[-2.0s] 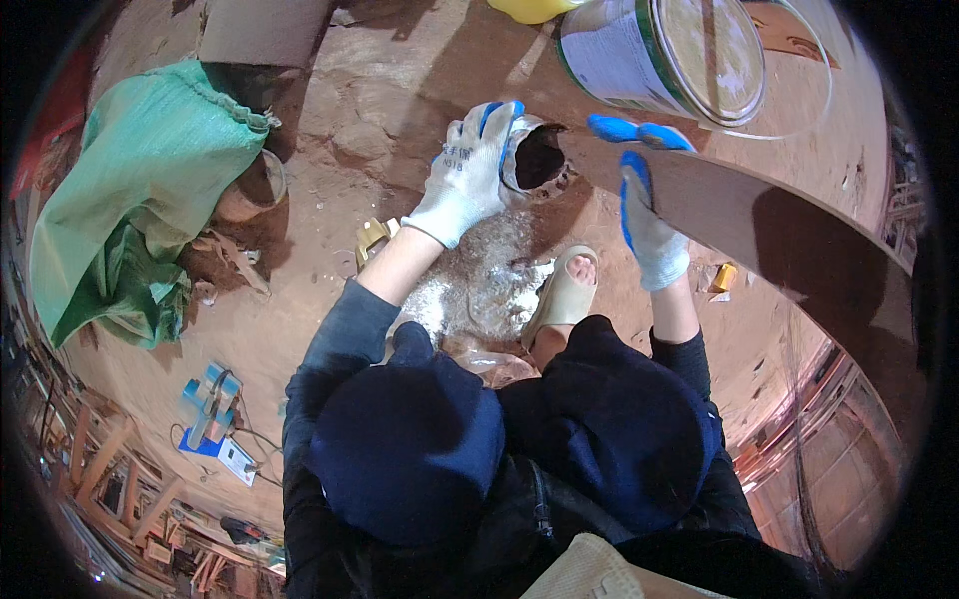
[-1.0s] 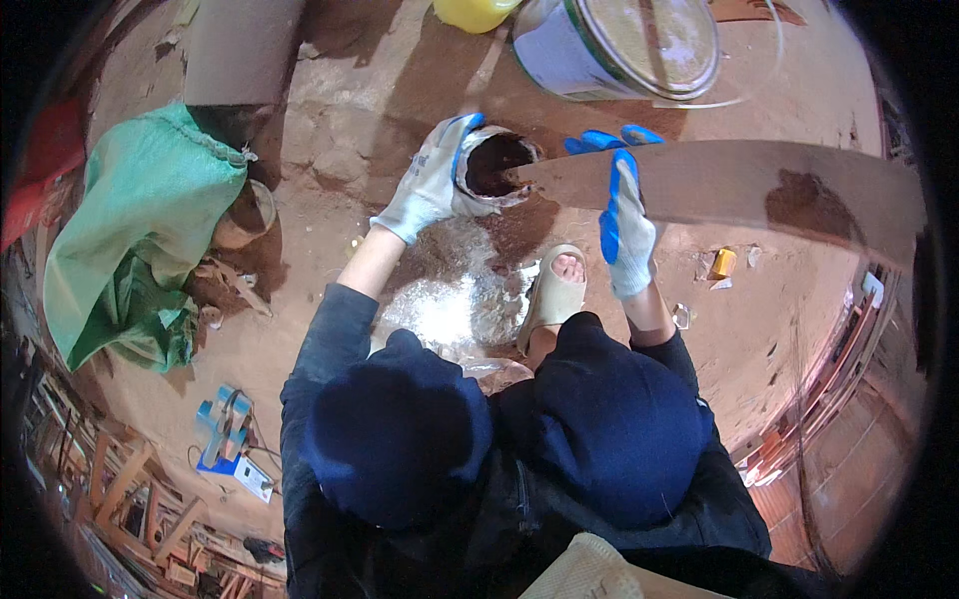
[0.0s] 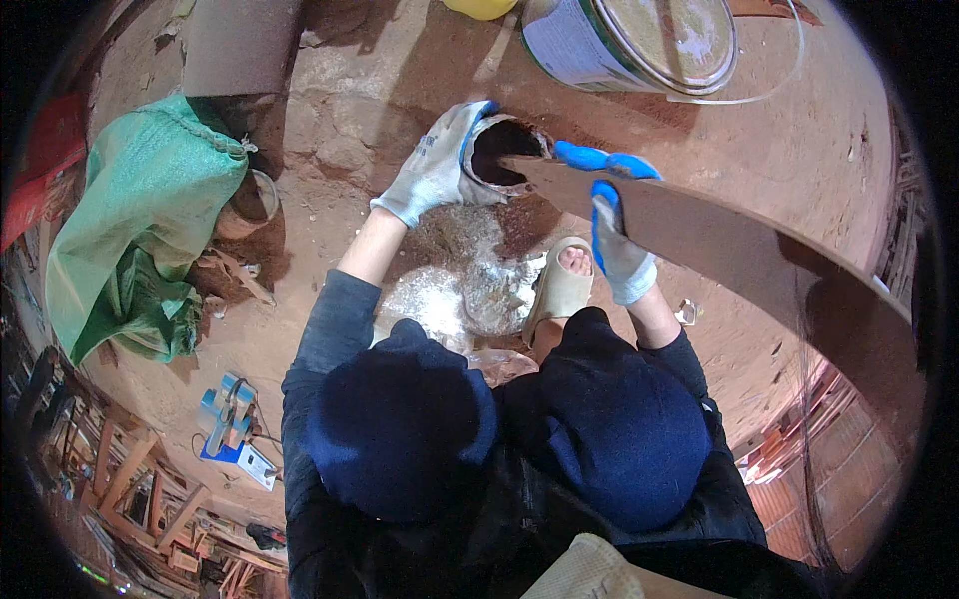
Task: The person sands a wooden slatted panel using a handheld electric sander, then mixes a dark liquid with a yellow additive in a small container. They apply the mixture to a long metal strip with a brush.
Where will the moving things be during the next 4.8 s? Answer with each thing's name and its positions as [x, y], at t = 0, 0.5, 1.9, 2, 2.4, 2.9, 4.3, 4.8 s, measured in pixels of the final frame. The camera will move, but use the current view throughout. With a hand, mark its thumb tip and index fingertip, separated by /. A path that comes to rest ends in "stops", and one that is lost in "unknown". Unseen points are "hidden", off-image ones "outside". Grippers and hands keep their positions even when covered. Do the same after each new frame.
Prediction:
small round container of dark paste: [502, 156] [504, 158] [534, 158] [537, 164] [526, 166] [519, 166] stops
long wooden plank with jagged tip: [727, 244] [730, 246] [755, 219] [751, 208] [755, 199] [745, 234] [740, 217] [737, 237]
left hand: [503, 192]/[498, 107] [504, 195]/[502, 112] [523, 198]/[506, 112] stops
right hand: [600, 186]/[611, 156] [591, 188]/[606, 155] [634, 168]/[651, 141] [644, 160]/[659, 133] [650, 172]/[657, 150] [626, 169]/[638, 147] [617, 176]/[624, 151] [605, 175]/[615, 147]

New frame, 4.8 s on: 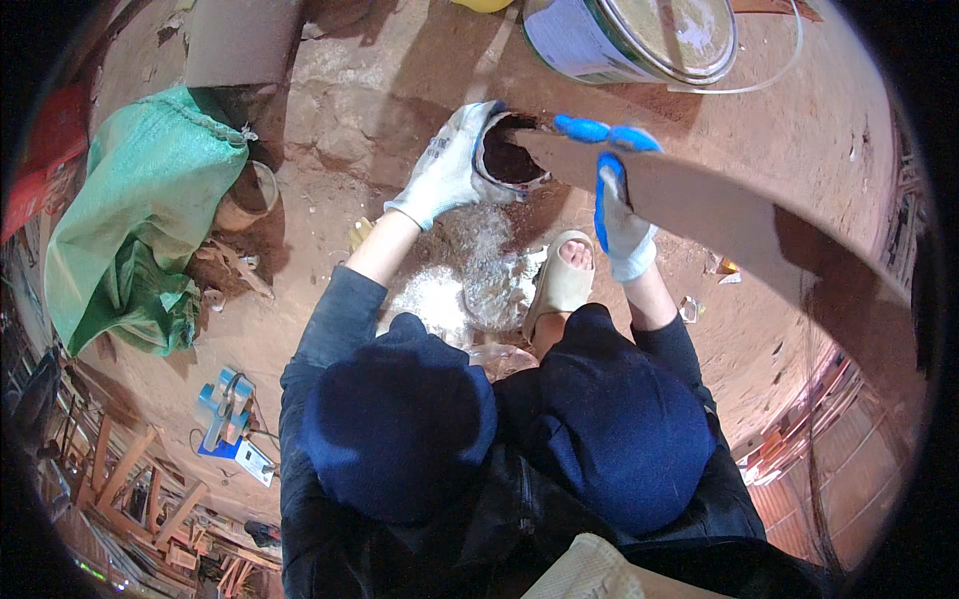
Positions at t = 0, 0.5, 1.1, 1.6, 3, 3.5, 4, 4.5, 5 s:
long wooden plank with jagged tip: [734, 222] [734, 198] [732, 157] [722, 162] [738, 162] [731, 192] [742, 157] [729, 184] [752, 152]
right hand: [600, 162]/[609, 134] [604, 145]/[612, 110] [584, 125]/[599, 88] [572, 144]/[585, 117] [596, 133]/[614, 102] [578, 160]/[604, 125] [616, 145]/[635, 108] [588, 149]/[585, 127] [598, 146]/[606, 115]

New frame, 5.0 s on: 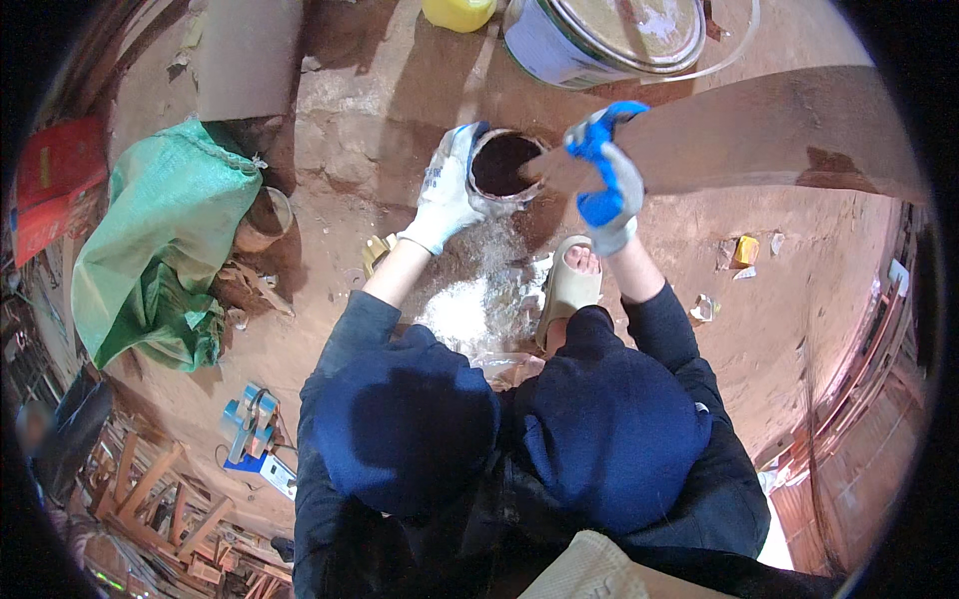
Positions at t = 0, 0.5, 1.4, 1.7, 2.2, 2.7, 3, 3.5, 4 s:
small round container of dark paste: [505, 166] [497, 163] [503, 166] [511, 167] [511, 165] [538, 158] [539, 162] [453, 175] [377, 216]
long wooden plank with jagged tip: [737, 136] [716, 180] [733, 181] [749, 178] [743, 178] [743, 146] [747, 159] [844, 260] [683, 194]
left hand: [515, 200]/[482, 126] [518, 200]/[490, 123] [510, 203]/[479, 125] [512, 200]/[485, 123] [511, 203]/[484, 120] [524, 188]/[500, 122] [537, 201]/[500, 125] [488, 209]/[415, 142] [410, 251]/[352, 194]
right hand: [584, 149]/[590, 118] [561, 155]/[555, 131] [646, 160]/[660, 119] [685, 165]/[713, 129] [684, 171]/[712, 132] [627, 131]/[656, 81] [658, 126]/[695, 83] [745, 265]/[757, 252] [663, 265]/[702, 246]

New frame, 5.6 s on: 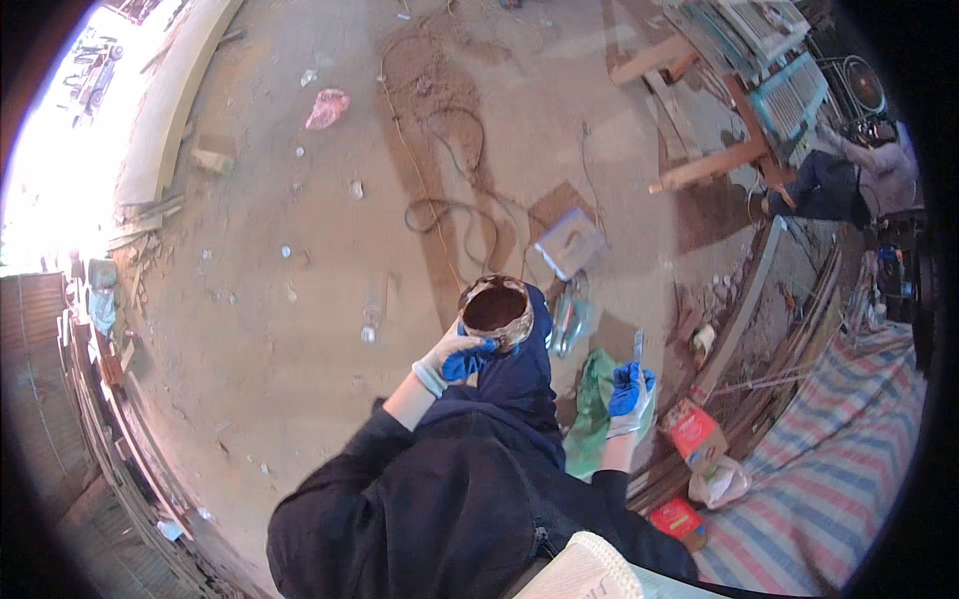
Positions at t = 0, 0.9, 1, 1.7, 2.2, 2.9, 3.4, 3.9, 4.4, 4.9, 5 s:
small round container of dark paste: [496, 313] outside outside outside outside outside hidden hidden hidden hidden hidden
small metal putty blade: [638, 349] outside outside outside outside outside outside hidden hidden hidden hidden
left hand: [485, 352]/[495, 310] outside outside outside outside outside unknown
right hand: [630, 376]/[639, 372] outside outside outside outside outside unknown

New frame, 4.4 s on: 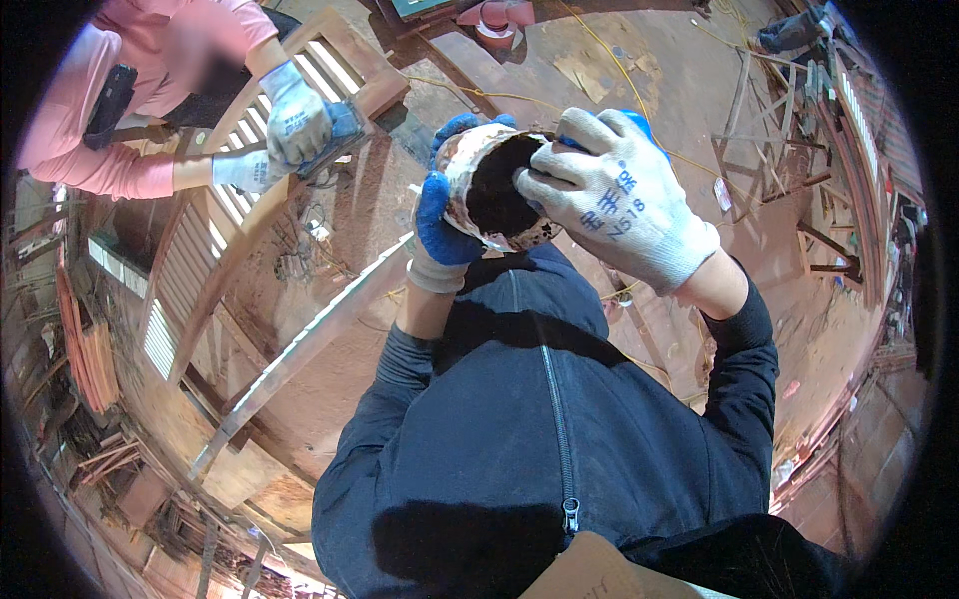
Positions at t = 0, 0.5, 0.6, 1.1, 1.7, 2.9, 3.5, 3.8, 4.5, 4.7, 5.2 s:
small round container of dark paste: [501, 186] [497, 169] [494, 170] [489, 169] [397, 184] [404, 182] stops
small metal putty blade: [565, 209] [509, 168] [520, 164] [569, 182] [553, 153] [563, 153] [564, 166] [570, 161] [563, 140] [546, 170] [574, 140]
left hand: [427, 176]/[471, 117] [415, 159]/[455, 108] [411, 155]/[456, 108] [411, 160]/[452, 124] [337, 195]/[386, 151] [370, 193]/[396, 148] unknown
right hand: [552, 208]/[532, 183] [545, 169]/[544, 150] [558, 160]/[556, 138] [600, 172]/[586, 168] [590, 187]/[566, 164] [597, 189]/[572, 164] [595, 200]/[579, 182] [602, 197]/[582, 170] [594, 179]/[576, 150] [588, 197]/[564, 170] [600, 182]/[586, 157]

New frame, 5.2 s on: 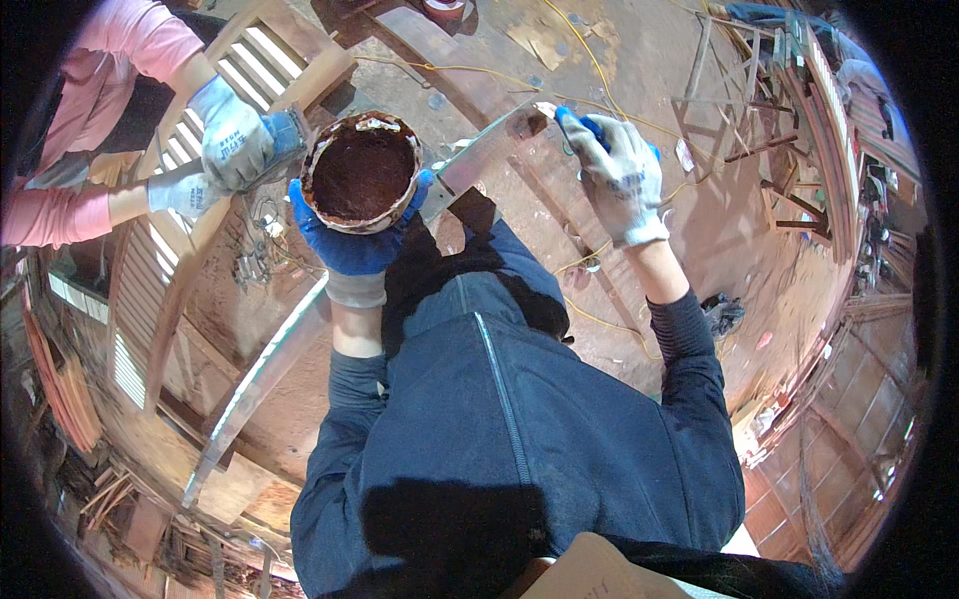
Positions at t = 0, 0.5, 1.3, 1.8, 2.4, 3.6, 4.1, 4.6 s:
small round container of dark paste: [363, 172] [362, 170] [356, 171] [355, 169] [238, 378] [263, 419] [236, 360] [241, 341]
small metal putty blade: [548, 111] [540, 137] [545, 113] [553, 118] [479, 237] [330, 317] [336, 318] [319, 312]
left hand: [287, 187]/[345, 133] [284, 190]/[346, 134] [285, 192]/[347, 134] [289, 188]/[340, 133] [218, 409]/[215, 342] [256, 439]/[242, 397] [217, 382]/[228, 336] [213, 366]/[235, 317]
right hand: [578, 156]/[563, 129] [579, 165]/[562, 141] [582, 152]/[559, 122] [584, 154]/[566, 130] [505, 244]/[481, 228] [370, 319]/[333, 315] [373, 334]/[341, 327] [355, 335]/[328, 324]

